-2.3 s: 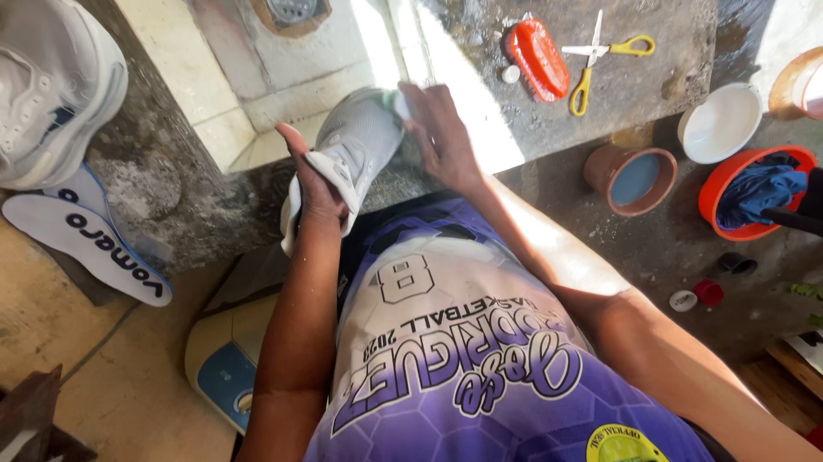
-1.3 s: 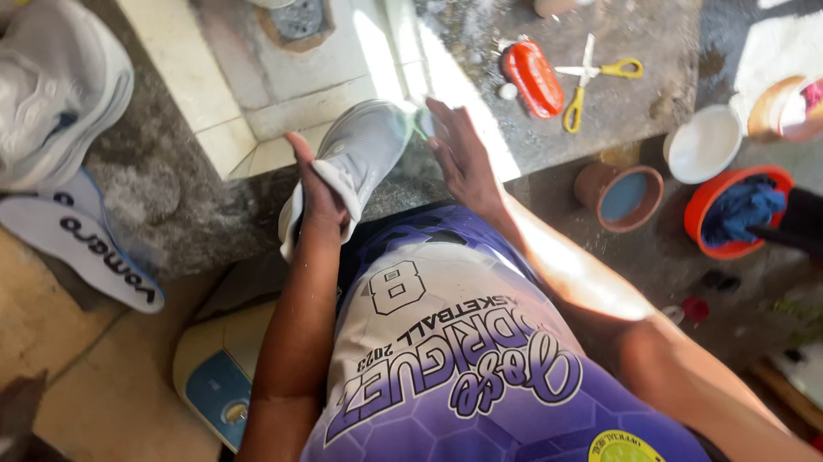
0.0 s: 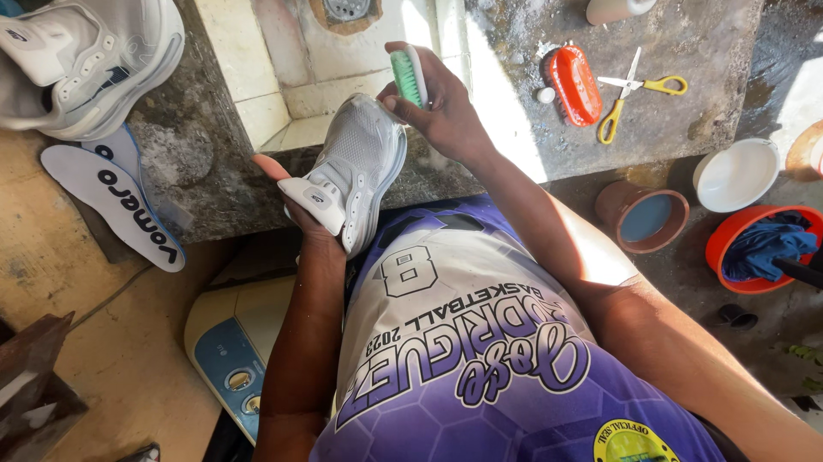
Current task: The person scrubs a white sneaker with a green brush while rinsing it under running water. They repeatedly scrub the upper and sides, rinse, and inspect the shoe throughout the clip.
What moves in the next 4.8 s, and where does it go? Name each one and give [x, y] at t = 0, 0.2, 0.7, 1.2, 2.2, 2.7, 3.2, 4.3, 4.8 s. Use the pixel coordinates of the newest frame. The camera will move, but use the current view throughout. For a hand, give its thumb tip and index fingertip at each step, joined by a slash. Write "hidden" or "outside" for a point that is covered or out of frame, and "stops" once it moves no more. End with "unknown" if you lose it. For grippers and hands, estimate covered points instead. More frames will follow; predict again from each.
white sneaker: [351, 169] [351, 171] [355, 170] [340, 169] [339, 181] [337, 196] [336, 185] [346, 172] [343, 165]
green and white scrub brush: [413, 86] [411, 96] [426, 106] [413, 105] [411, 136] [430, 157] [429, 153] [419, 135] [406, 116]
left hand: [260, 163]/[348, 135] [268, 165]/[346, 143] [283, 161]/[346, 146] [271, 161]/[338, 145] [266, 169]/[339, 148] [274, 173]/[350, 155] [277, 169]/[348, 152] [281, 149]/[351, 142] [281, 150]/[349, 147]
right hand: [384, 104]/[389, 48] [386, 121]/[388, 63] [403, 130]/[404, 81] [392, 131]/[390, 84] [386, 142]/[379, 108] [416, 130]/[401, 124] [426, 152]/[418, 120] [405, 129]/[407, 98] [417, 143]/[417, 113]

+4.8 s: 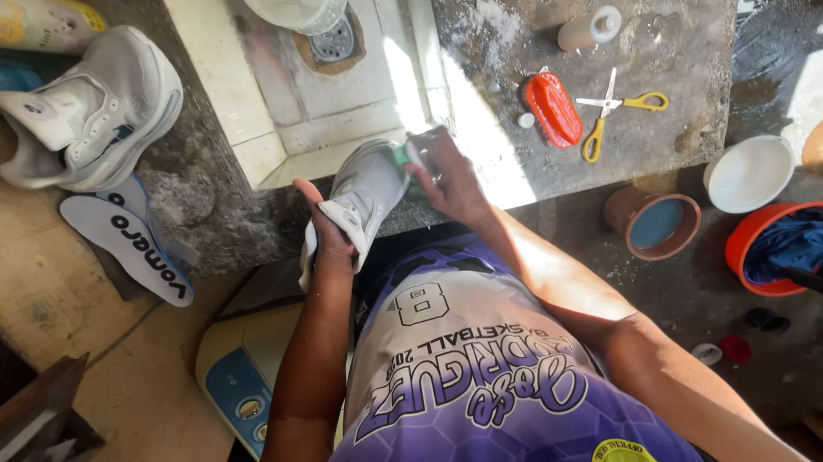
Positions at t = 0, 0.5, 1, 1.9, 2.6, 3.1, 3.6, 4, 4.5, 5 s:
white sneaker: [358, 201] [363, 210] [357, 204] [354, 202] [351, 209] [349, 206] [347, 207] [346, 212] [331, 212] [329, 216]
green and white scrub brush: [415, 159] [437, 184] [442, 166] [470, 157] [498, 147] stops
left hand: [301, 191]/[363, 184] [301, 190]/[362, 183] [298, 192]/[361, 182] [289, 192]/[361, 173] [284, 198]/[356, 179] [281, 201]/[353, 179] [279, 203]/[351, 181] [277, 209]/[348, 186] [243, 216]/[326, 182] [244, 217]/[329, 183]
right hand: [426, 181]/[425, 154] [424, 179]/[425, 152] [424, 189]/[437, 140] [461, 161]/[467, 123] [467, 47]/outside [437, 202]/[391, 164] [430, 197]/[393, 150] [474, 58]/outside [471, 91]/[446, 40] [388, 201]/[334, 173]

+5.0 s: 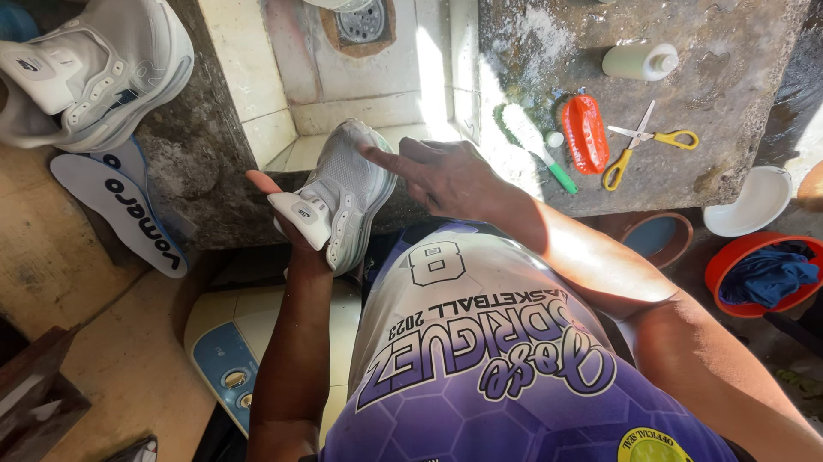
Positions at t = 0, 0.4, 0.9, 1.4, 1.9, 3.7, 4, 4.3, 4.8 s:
white sneaker: [342, 193] [344, 192] [348, 189] [359, 186] [359, 185] [355, 186] [363, 179] [364, 178] [371, 173]
green and white scrub brush: [536, 146] [536, 146] [536, 146] [536, 146] [536, 146] hidden [407, 72] [464, 138] [497, 58]
left hand: [252, 183]/[346, 158] [255, 178]/[345, 154] [264, 173]/[351, 158] [288, 178]/[364, 157] [289, 178]/[361, 158] [292, 172]/[369, 154] [305, 171]/[376, 160] [300, 170]/[372, 153] [307, 160]/[378, 150]
right hand: [412, 182]/[363, 147] [424, 158]/[386, 110] [524, 28]/outside [457, 150]/[424, 111] [471, 156]/[464, 109] [368, 24]/outside [404, 70]/[411, 52] [469, 138]/[475, 107] [507, 49]/[526, 59]

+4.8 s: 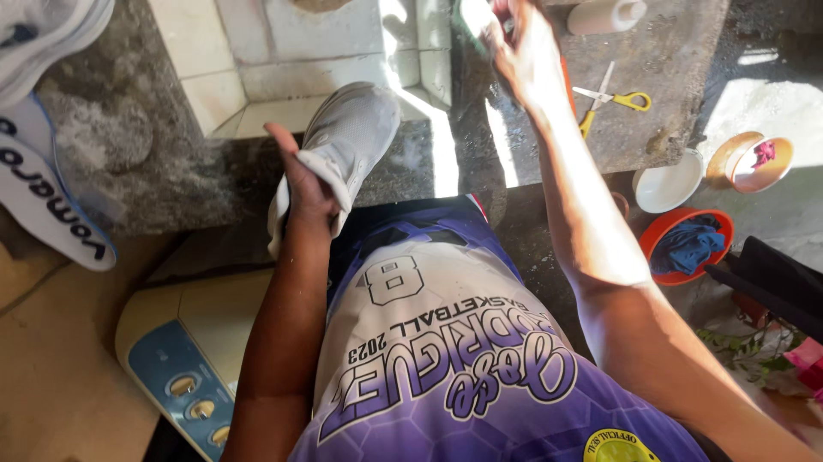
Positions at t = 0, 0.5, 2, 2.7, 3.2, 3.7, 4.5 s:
white sneaker: [338, 150] [343, 143] [356, 136] stops
green and white scrub brush: [481, 26] [400, 62] [450, 109] [453, 106] [440, 108] [455, 114] [437, 109]
left hand: [266, 134]/[344, 123] [280, 124]/[351, 117] [295, 108]/[352, 120] [297, 111]/[366, 116] [300, 120]/[356, 128] [299, 126]/[370, 137] [298, 116]/[350, 124]
right hand: [492, 17]/[509, 29] [407, 73]/[417, 69] [448, 102]/[445, 106] [447, 95]/[446, 109] [444, 105]/[446, 107] [454, 110]/[450, 125] [450, 117]/[446, 121]

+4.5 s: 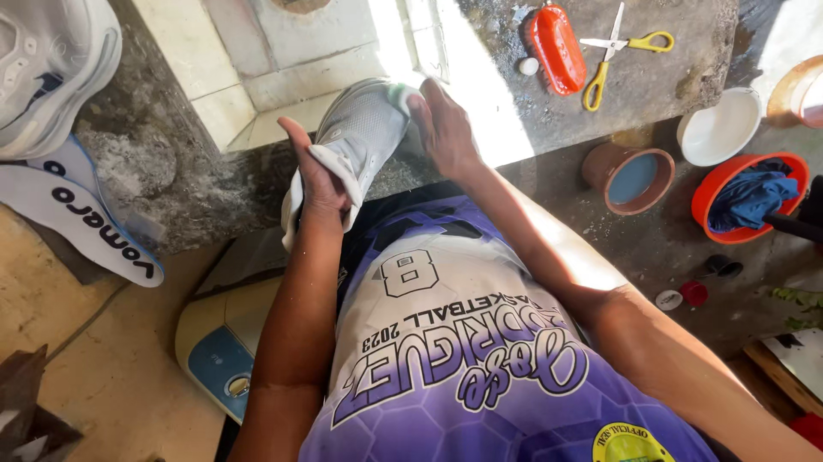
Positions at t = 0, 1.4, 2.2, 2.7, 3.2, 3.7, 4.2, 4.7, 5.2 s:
white sneaker: [348, 146] [347, 153] [348, 149] [343, 145] [333, 159] [322, 173] [324, 174] stops
green and white scrub brush: [410, 103] [399, 75] [425, 128] [447, 106] [392, 89] [419, 103] [388, 146] [376, 121] [360, 84]
left hand: [281, 133]/[342, 128] [280, 129]/[355, 126] [279, 131]/[344, 130] [272, 130]/[345, 128] [236, 151]/[325, 123] [230, 175]/[315, 138] [249, 174]/[320, 144] [251, 169]/[313, 151] [250, 171]/[319, 143]
right hand: [426, 108]/[430, 110] [415, 88]/[424, 93] [432, 125]/[441, 113] [442, 115]/[440, 109] [367, 103]/[378, 84] [406, 76]/[412, 79] [383, 150]/[381, 101] [374, 124]/[366, 75] [372, 116]/[366, 67]

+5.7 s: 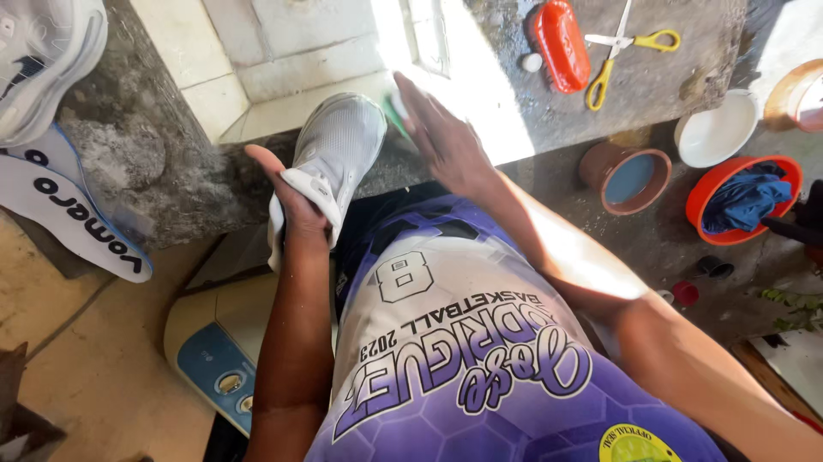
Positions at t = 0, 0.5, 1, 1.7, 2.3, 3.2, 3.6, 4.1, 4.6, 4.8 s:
white sneaker: [329, 163] [331, 154] [335, 154] [335, 146] [333, 157] [330, 155] [335, 154] [327, 154] [220, 212] [181, 238]
green and white scrub brush: [401, 115] [402, 111] [410, 111] [412, 97] [406, 118] [404, 96] [398, 73] [432, 35] [433, 110] [413, 129]
left hand: [253, 149]/[328, 125] [253, 147]/[331, 126] [257, 143]/[331, 127] [258, 135]/[339, 117] [255, 136]/[332, 114] [255, 143]/[334, 121] [260, 141]/[337, 121] [238, 151]/[324, 126] [83, 234]/[198, 170] [45, 240]/[172, 187]
right hand: [398, 107]/[393, 52] [404, 122]/[395, 76] [409, 125]/[404, 77] [413, 112]/[412, 64] [404, 114]/[403, 68] [388, 131]/[418, 51] [380, 99]/[418, 7] [403, 63]/[429, 9] [412, 119]/[416, 74] [403, 140]/[406, 96]

